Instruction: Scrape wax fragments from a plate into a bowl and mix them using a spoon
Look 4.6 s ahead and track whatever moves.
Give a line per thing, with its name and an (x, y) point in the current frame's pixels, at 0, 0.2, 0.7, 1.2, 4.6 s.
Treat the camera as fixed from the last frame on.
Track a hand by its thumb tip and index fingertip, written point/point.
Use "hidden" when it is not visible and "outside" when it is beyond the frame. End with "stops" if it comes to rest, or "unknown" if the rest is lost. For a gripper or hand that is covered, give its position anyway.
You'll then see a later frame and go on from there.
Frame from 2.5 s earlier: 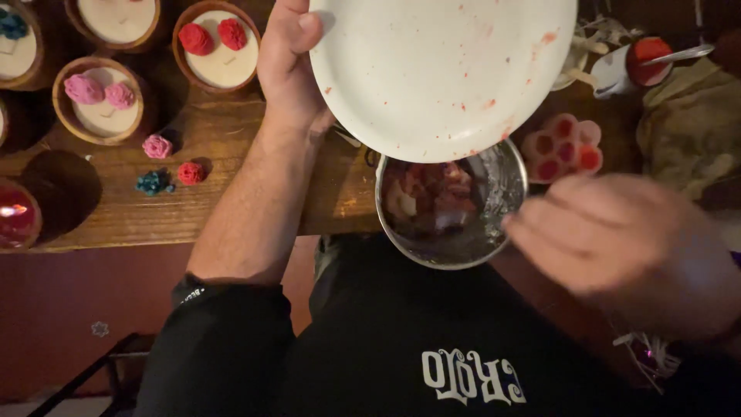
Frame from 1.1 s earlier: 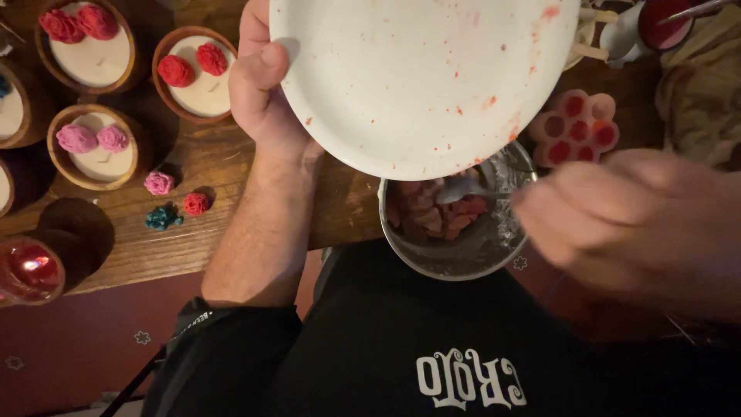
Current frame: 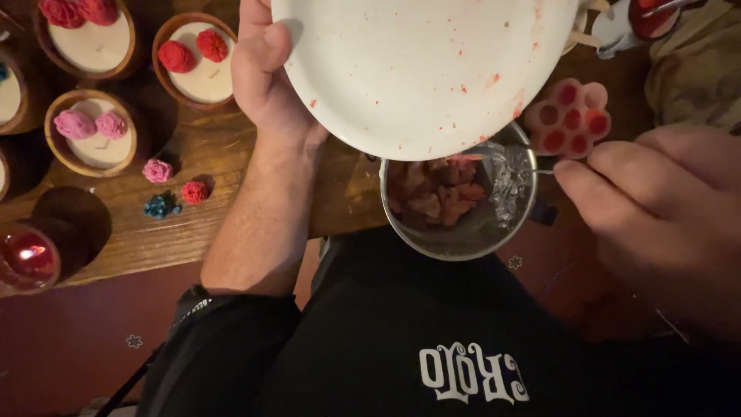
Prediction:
white plate: (421, 35) (423, 37) (188, 111) (224, 272) (227, 345)
all-metal spoon: (521, 169) (503, 157) (534, 174) (530, 126) (550, 120)
teal wax flower: (161, 205) (161, 205) hidden hidden (334, 270)
left hand: (281, 39)/outside (284, 44)/outside outside (154, 373)/(145, 344) (362, 282)/(372, 270)
right hand: (603, 190)/(558, 166) (543, 175)/(535, 175) (624, 161)/(597, 165) (593, 121)/(586, 110) (640, 123)/(630, 104)

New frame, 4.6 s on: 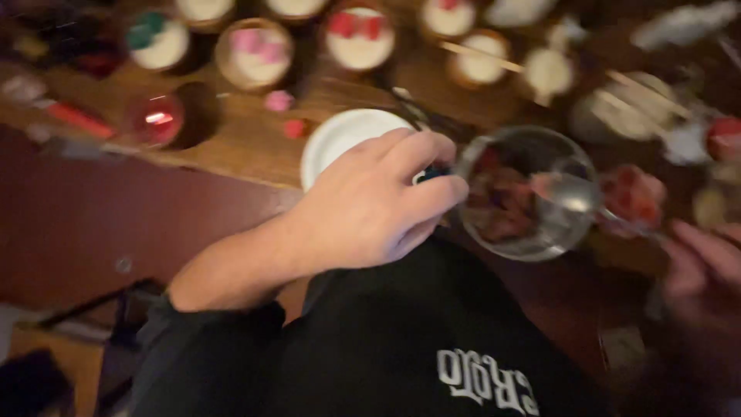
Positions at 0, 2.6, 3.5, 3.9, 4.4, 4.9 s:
all-metal spoon: (608, 213) hidden (703, 230) (657, 214) (677, 218) (677, 216)
red-handled spoon: (64, 111) (180, 88) outside (716, 207) (711, 184) (719, 189)
left hand: (436, 198)/(455, 184) (281, 121)/(285, 113) (620, 184)/(583, 166) (592, 184)/(568, 165) (598, 144)/(571, 136) (592, 171)/(560, 146)

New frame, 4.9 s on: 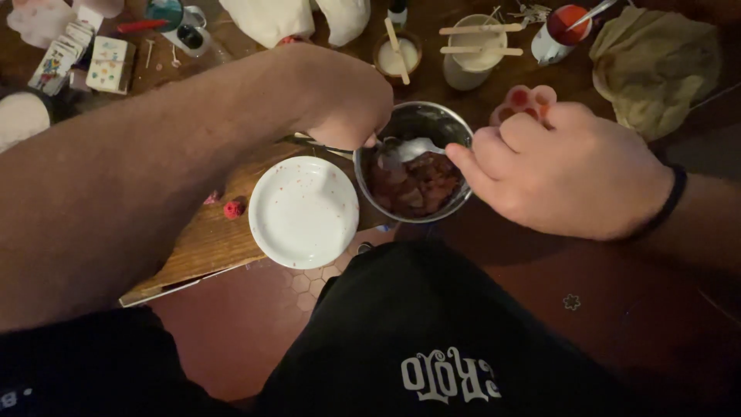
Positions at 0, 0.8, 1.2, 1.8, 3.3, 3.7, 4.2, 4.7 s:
all-metal spoon: (435, 149) (448, 161) (453, 157) (443, 150) (466, 143) (460, 136) (462, 148) (461, 155)
red-handled spoon: (379, 145) (386, 142) (383, 140) (381, 142) (396, 159) (394, 153) (393, 145) (390, 141)
left hand: (371, 151)/(336, 149) (360, 133)/(342, 150) (347, 127)/(350, 151) (354, 138)/(350, 158) (356, 140)/(355, 153) (343, 121)/(349, 145) (351, 123)/(349, 136) (335, 121)/(346, 135)
right hand: (458, 159)/(473, 149) (527, 126)/(468, 149) (517, 132)/(480, 147) (480, 136)/(474, 141) (522, 106)/(487, 131) (529, 96)/(488, 120) (519, 109)/(484, 134) (521, 118)/(481, 142)

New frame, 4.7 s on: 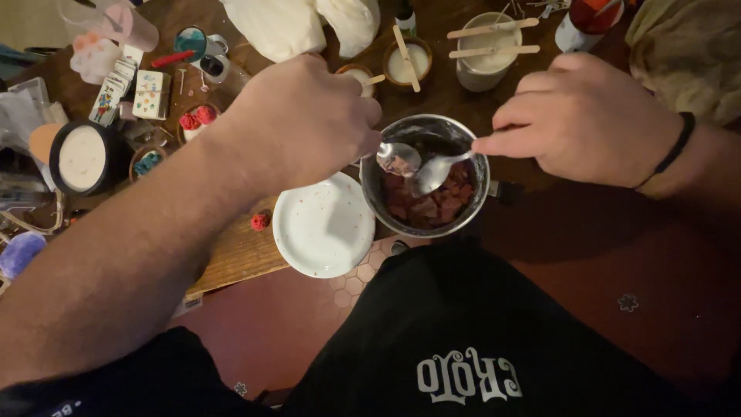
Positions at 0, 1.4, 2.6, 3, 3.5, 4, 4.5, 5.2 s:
all-metal spoon: (456, 160) (436, 156) (433, 172) (435, 172) (422, 170) (441, 166) (454, 145) (432, 171)
red-handled spoon: (381, 151) (383, 153) (379, 154) (376, 150) (374, 154) (368, 157) (323, 140) (231, 256)
left hand: (325, 135)/(337, 147) (332, 143)/(345, 153) (325, 140)/(341, 152) (315, 139)/(331, 149) (313, 144)/(331, 154) (304, 146)/(323, 161) (272, 156)/(307, 147) (234, 282)/(232, 251)
right hand: (518, 118)/(477, 146) (492, 115)/(460, 143) (483, 143)/(459, 162) (476, 146)/(456, 164) (473, 140)/(449, 157) (504, 130)/(471, 151) (522, 119)/(480, 127) (473, 186)/(469, 191)

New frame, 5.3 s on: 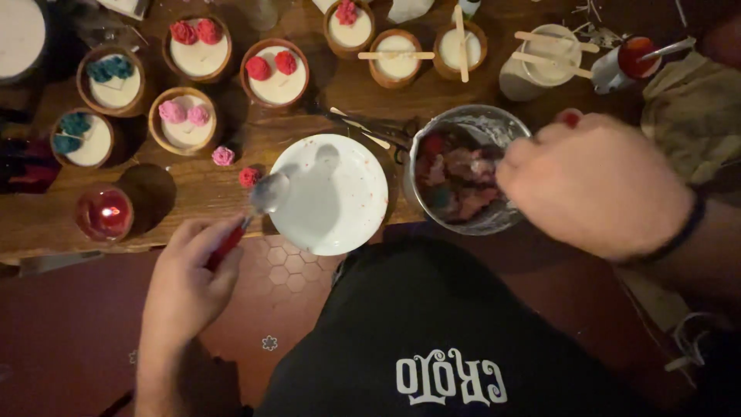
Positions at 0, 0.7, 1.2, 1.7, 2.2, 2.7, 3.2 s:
all-metal spoon: (489, 166) (499, 146) (475, 157) (530, 157) (530, 157) (530, 157) (605, 245)
red-handled spoon: (244, 224) (292, 209) (311, 192) (317, 204) (316, 200) (330, 205) (324, 215)
steel pot of wax pieces: (474, 169) (474, 169) (474, 169) (474, 169) (474, 169) (474, 169) (557, 246)
left hand: (235, 251)/(241, 215) (280, 236)/(286, 207) (316, 227)/(311, 194) (321, 230)/(312, 216) (315, 222)/(313, 214) (327, 241)/(322, 228) (344, 300)/(300, 309)
right hand: (531, 183)/(529, 183) (548, 163)/(549, 174) (532, 157)/(525, 174) (620, 186)/(615, 167) (581, 216)/(572, 180) (556, 198)/(520, 184) (615, 280)/(597, 308)

